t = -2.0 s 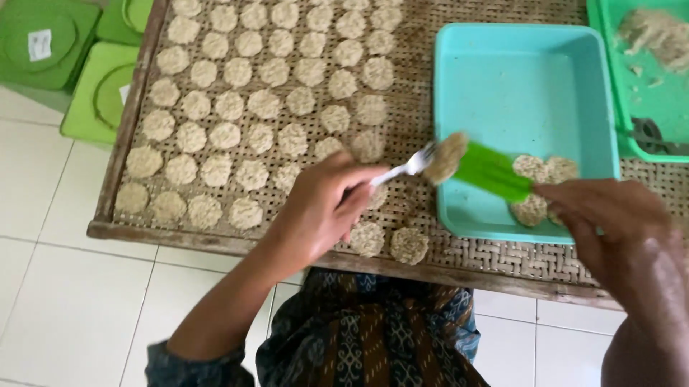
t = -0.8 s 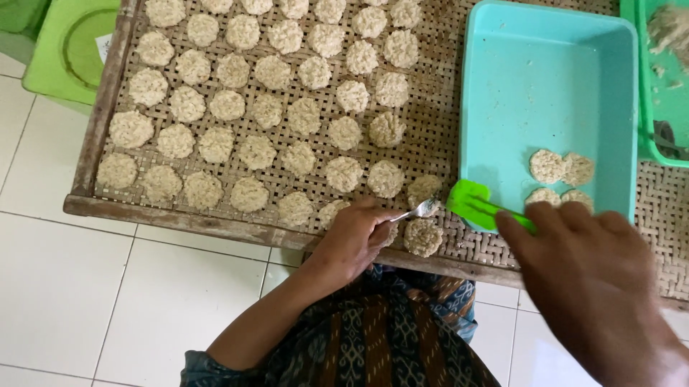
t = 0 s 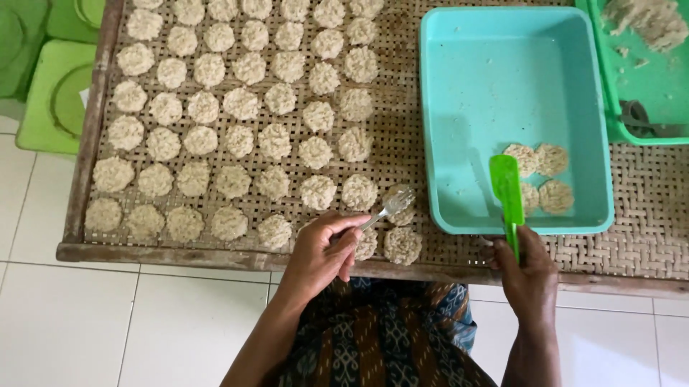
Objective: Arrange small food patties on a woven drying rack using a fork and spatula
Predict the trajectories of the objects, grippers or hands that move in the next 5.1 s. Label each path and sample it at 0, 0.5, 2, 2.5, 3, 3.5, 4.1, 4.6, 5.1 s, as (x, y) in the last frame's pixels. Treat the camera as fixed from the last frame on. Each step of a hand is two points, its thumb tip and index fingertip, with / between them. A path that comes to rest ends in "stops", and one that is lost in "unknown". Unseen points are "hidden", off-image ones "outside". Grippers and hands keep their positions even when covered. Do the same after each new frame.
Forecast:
metal fork: (379, 215) (376, 210) (364, 232) (355, 233) (359, 234) (356, 228) (359, 224) (360, 227) (371, 218)
green plastic spatula: (509, 199) (509, 174) (443, 229) (443, 237) (440, 229) (449, 224) (445, 217) (437, 225) (465, 228)
light blue plastic tray: (515, 120) (518, 104) (523, 94) stops
left hand: (361, 237)/(369, 218) (355, 229)/(364, 211) (344, 254)/(356, 234) (334, 253)/(346, 235) (337, 255)/(349, 236) (335, 250)/(344, 234) (340, 246)/(348, 230) (344, 247)/(352, 230) (351, 238)/(361, 218)
right hand: (501, 249)/(510, 225) (498, 219)/(508, 204) (483, 255)/(475, 243) (485, 257)/(475, 246) (481, 251)/(470, 238) (487, 253)/(479, 238) (484, 244)/(476, 233) (481, 253)/(469, 236) (493, 261)/(494, 235)

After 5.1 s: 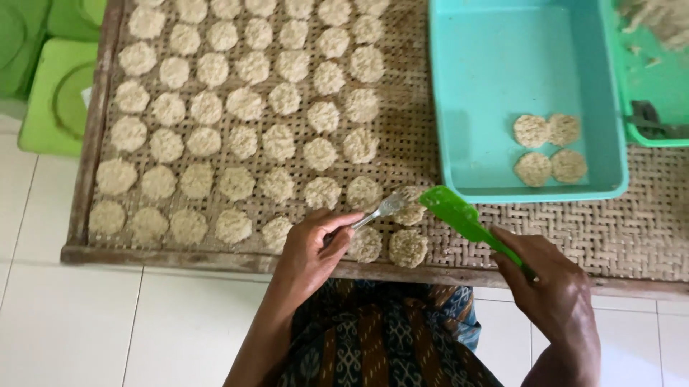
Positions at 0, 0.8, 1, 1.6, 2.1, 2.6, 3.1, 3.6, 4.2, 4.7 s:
metal fork: (372, 215) (491, 130) (494, 123) (500, 119) (505, 113) (510, 113) (512, 113) (511, 110) (527, 125) (512, 128)
green plastic spatula: (468, 224) (613, 164) (637, 125) (613, 105) (630, 108) (619, 112) (596, 145) (579, 138) stops
round rice patty: (531, 131) (531, 131) (531, 131) (531, 131) (531, 131) (531, 131) (531, 131) (539, 111) (538, 110) (551, 109)
left hand: (353, 235)/(362, 215) (464, 146)/(477, 133) (475, 135)/(483, 127) (479, 133)/(488, 120) (487, 125)/(497, 115) (493, 125)/(501, 118) (496, 120)/(505, 113) (490, 122)/(500, 114) (509, 135)/(517, 130) (494, 138)/(499, 140)
right hand: (497, 257)/(498, 230) (668, 195)/(658, 176) outside/(673, 123) (675, 115)/(653, 100) outside/(676, 102) (682, 122)/(666, 105) (641, 154)/(638, 147) (629, 147)/(616, 146) (607, 154)/(605, 146) (613, 166)/(607, 150)

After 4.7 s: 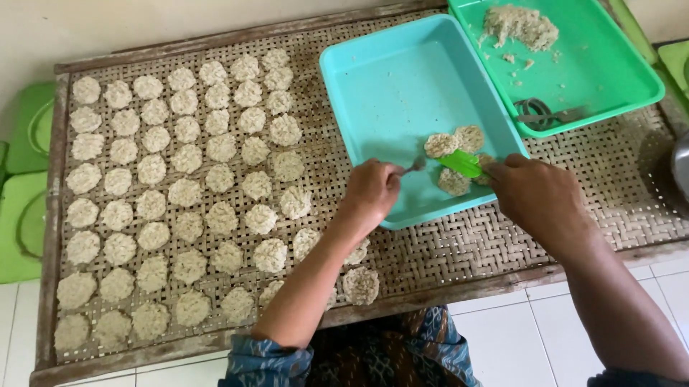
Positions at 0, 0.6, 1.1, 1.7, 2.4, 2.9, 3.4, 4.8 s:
metal fork: (409, 169) (403, 150) (407, 147) (274, 217) (290, 237) (297, 236) (285, 235) (294, 255)
green plastic spatula: (466, 164) (469, 169) (467, 154) (382, 182) (331, 211) (330, 210) (330, 185) (331, 202)
round rice patty: (440, 145) (441, 149) (434, 141) (328, 188) (293, 223) (296, 223) (299, 225) (301, 220)
left hand: (396, 181)/(404, 181) (392, 161)/(398, 156) (396, 160)/(402, 152) (262, 246)/(266, 225) (277, 261)/(284, 247) (283, 256)/(294, 242) (274, 255)/(279, 242) (279, 276)/(289, 262)
right hand: (495, 181)/(489, 168) (498, 187)/(492, 170) (499, 166)/(491, 151) (423, 187)/(404, 172) (353, 204)/(346, 195) (361, 204)/(346, 197) (368, 181)/(355, 173) (374, 208)/(352, 194)

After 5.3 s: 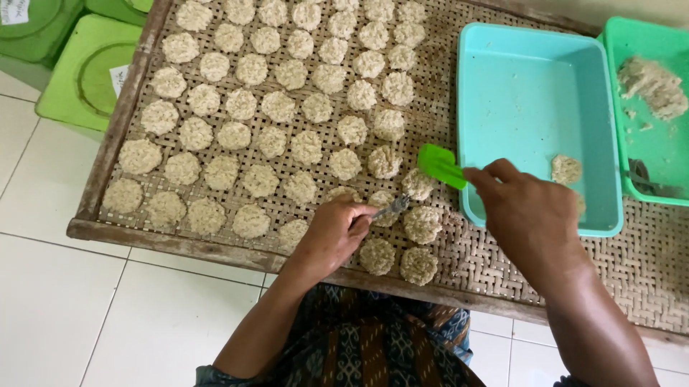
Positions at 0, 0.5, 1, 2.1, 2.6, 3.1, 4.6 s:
metal fork: (388, 210) (361, 175) (355, 171) (367, 165) (387, 179) (388, 192) (387, 191)
green plastic spatula: (446, 168) (416, 161) (413, 154) (423, 152) (450, 177) (449, 187) (441, 196)
left hand: (367, 222)/(377, 212) (341, 189)/(349, 179) (335, 185)/(343, 172) (350, 182)/(358, 170) (365, 198)/(375, 191) (368, 207)/(379, 201) (367, 205)/(377, 197)
right hand: (500, 195)/(472, 169) (459, 166)/(440, 164) (464, 168)/(441, 157) (468, 159)/(446, 149) (490, 192)/(477, 177) (512, 201)/(479, 184) (496, 208)/(466, 194)

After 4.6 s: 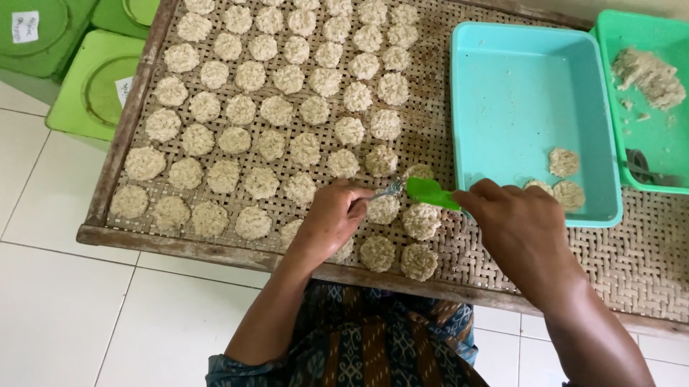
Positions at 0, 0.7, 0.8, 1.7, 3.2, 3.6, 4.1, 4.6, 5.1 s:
metal fork: (383, 191) (382, 190) (380, 191) (516, 195) (512, 204) (507, 205) (503, 199) (390, 134) (406, 149)
green plastic spatula: (435, 193) (453, 170) (454, 162) (603, 227) (607, 205) (596, 205) (584, 208) (529, 152) (452, 136)
round rice patty: (537, 189) (537, 189) (537, 189) (537, 189) (537, 189) (542, 203) (534, 198) (469, 147) (419, 137)
left hand: (364, 206)/(373, 198) (362, 203)/(371, 193) (362, 205)/(371, 196) (490, 202)/(501, 203) (488, 211)/(497, 206) (483, 212)/(491, 212) (480, 206)/(485, 207) (368, 154)/(374, 138) (385, 163)/(394, 154)
right hand: (489, 203)/(459, 191) (502, 180)/(473, 178) (506, 176)/(475, 169) (655, 230)/(646, 228) (654, 205)/(636, 203) (651, 200)/(629, 192) (630, 219)/(613, 204) (578, 156)/(560, 140) (483, 124)/(472, 119)

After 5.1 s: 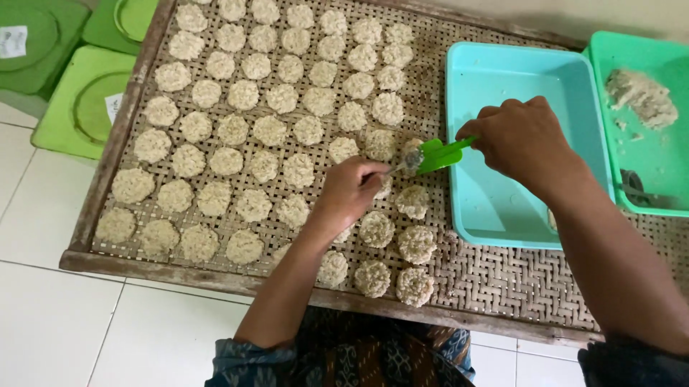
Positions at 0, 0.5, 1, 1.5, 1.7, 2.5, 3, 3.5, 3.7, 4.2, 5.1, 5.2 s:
metal fork: (401, 166) (395, 170) (401, 173) (399, 169) (400, 162) (392, 170) (395, 169) (388, 168) (373, 163) (387, 178) (397, 166) (397, 168)
green plastic spatula: (446, 154) (442, 158) (439, 166) (463, 146) (449, 146) (440, 160) (440, 167) (441, 168) (439, 168) (442, 165) (447, 151) (447, 154)
left hand: (380, 180)/(389, 171) (376, 182)/(386, 174) (381, 182)/(388, 176) (382, 183)/(391, 176) (377, 177)/(382, 170) (377, 184)/(385, 176) (369, 184)/(378, 177) (372, 179)/(377, 173) (354, 177)/(360, 169) (372, 190)/(377, 185) (385, 180)/(390, 173) (386, 180)/(392, 174)
right hand: (475, 142)/(464, 138) (479, 151)/(478, 157) (482, 156)/(488, 177) (508, 163)/(497, 151) (498, 170)/(485, 161) (480, 181)/(465, 168) (483, 185)/(465, 174) (485, 184)/(466, 173) (487, 188)/(466, 177) (481, 182)/(466, 172) (485, 179)/(473, 165) (491, 187)/(473, 171)

